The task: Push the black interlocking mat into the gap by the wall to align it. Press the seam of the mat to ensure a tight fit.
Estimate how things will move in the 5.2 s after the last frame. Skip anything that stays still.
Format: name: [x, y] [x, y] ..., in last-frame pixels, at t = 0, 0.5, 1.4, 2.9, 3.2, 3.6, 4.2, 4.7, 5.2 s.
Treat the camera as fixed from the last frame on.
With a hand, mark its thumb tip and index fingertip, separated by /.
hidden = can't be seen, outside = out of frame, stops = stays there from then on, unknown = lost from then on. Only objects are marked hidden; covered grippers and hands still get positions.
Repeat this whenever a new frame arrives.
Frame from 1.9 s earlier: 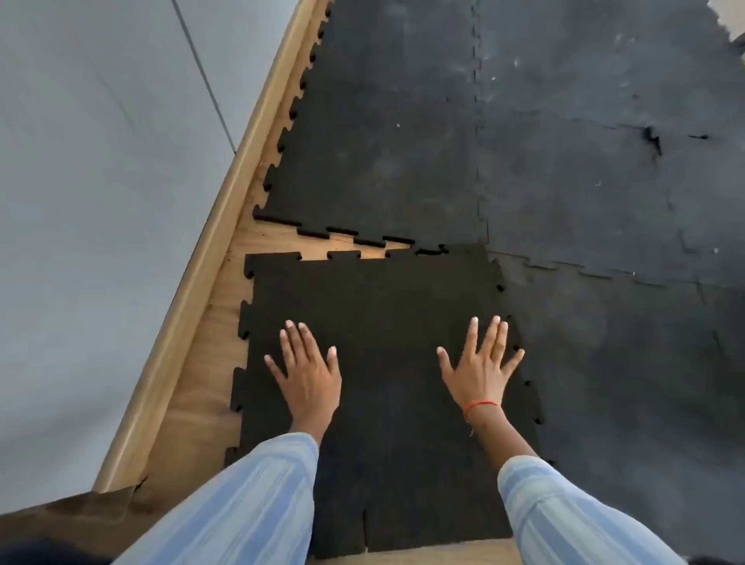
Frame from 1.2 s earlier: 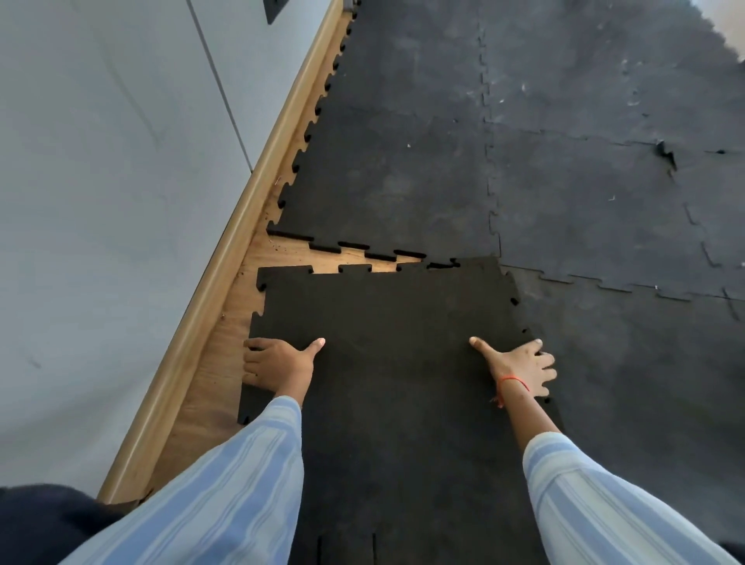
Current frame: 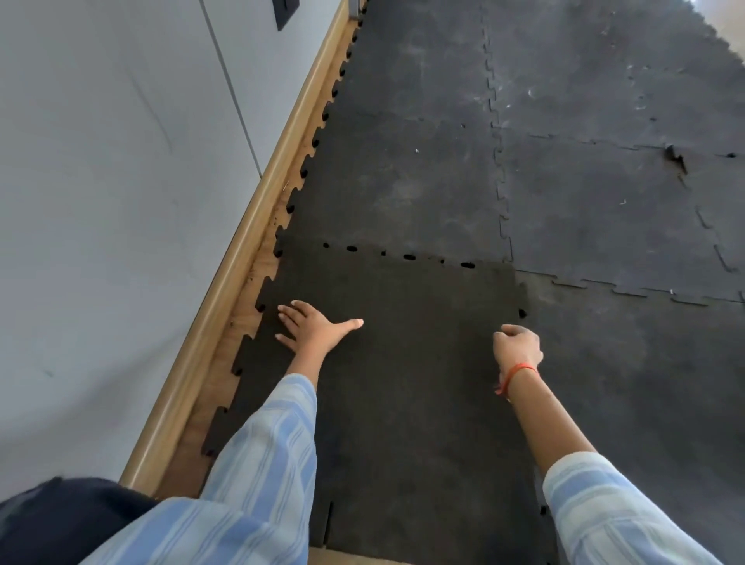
black interlocking mat tile: [378, 384] [384, 377] [381, 368] [382, 368] [382, 368] [376, 368] [376, 366] stops
left hand: [362, 322]/[294, 301] [411, 314]/[387, 260] [391, 301]/[363, 251] [385, 280]/[380, 254] [383, 277]/[378, 252] [425, 286]/[418, 256] stops
right hand: [504, 335]/[504, 326] [485, 338]/[521, 329] [420, 302]/[445, 278] [396, 287]/[410, 257] [417, 289]/[431, 261] [467, 283]/[487, 261] [431, 277]/[431, 251] [433, 279]/[428, 250] [432, 285]/[428, 256]

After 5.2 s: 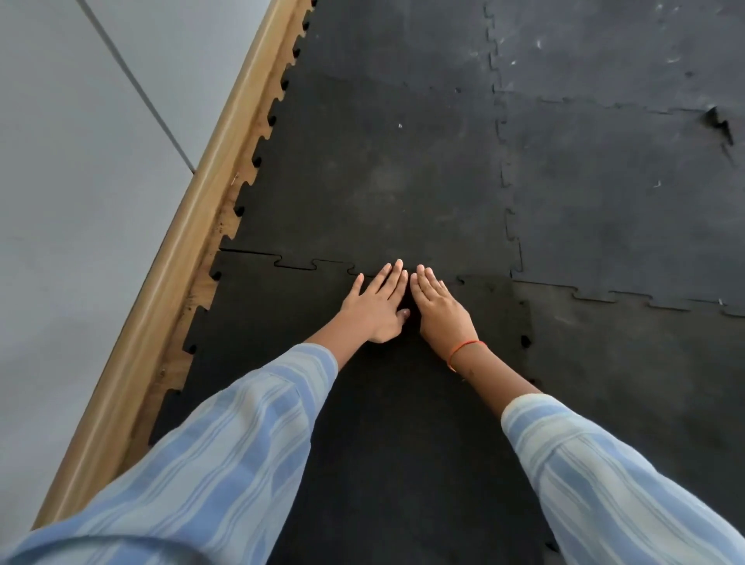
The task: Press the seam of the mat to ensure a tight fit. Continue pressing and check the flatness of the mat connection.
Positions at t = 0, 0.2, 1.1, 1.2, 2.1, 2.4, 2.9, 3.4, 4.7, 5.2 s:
black interlocking mat tile: [350, 408] [347, 405] [334, 398] [333, 399] [332, 407] [333, 412] [336, 410] [333, 416] stops
left hand: [407, 307]/[402, 269] [407, 307]/[403, 268] [466, 313]/[473, 280] [466, 314]/[473, 280] [505, 344]/[517, 311] [506, 388]/[510, 349] [507, 393]/[512, 352] [498, 431]/[501, 394] [497, 432]/[515, 399] [511, 440]/[525, 407]
right hand: [422, 304]/[415, 267] [427, 304]/[416, 264] [487, 312]/[503, 285] [487, 309]/[502, 283] [528, 362]/[530, 325] [542, 410]/[544, 377] [537, 425]/[540, 388] [538, 450]/[541, 408] outside/[608, 545] outside

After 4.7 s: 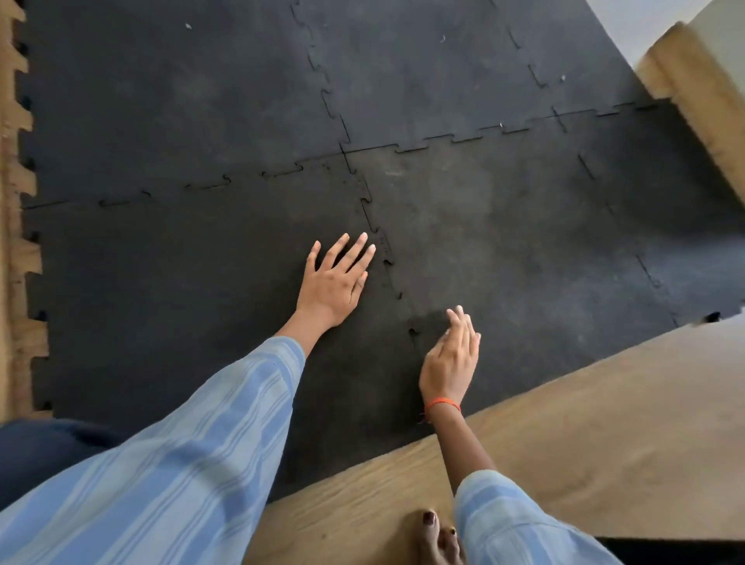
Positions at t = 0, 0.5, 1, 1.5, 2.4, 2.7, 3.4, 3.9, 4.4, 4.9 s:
black interlocking mat tile: [213, 320] [213, 314] [214, 307] [216, 312] [217, 316] [217, 315] [222, 313] [238, 311] [246, 308] [238, 326]
left hand: [361, 274]/[368, 245] [373, 276]/[378, 248] [372, 274]/[377, 248] [371, 272]/[376, 246] [369, 270]/[374, 243] [355, 266]/[365, 241] [317, 220]/[313, 188] [261, 213]/[240, 181] [179, 224]/[134, 200] [263, 376]/[203, 312]
right hand: [452, 335]/[451, 313] [479, 371]/[482, 355] [467, 370]/[471, 328] [402, 329]/[402, 295] [382, 331]/[399, 302] [378, 277]/[385, 247] [339, 204]/[348, 176] [297, 191]/[309, 160] [235, 212]/[238, 178] [305, 358]/[284, 286]

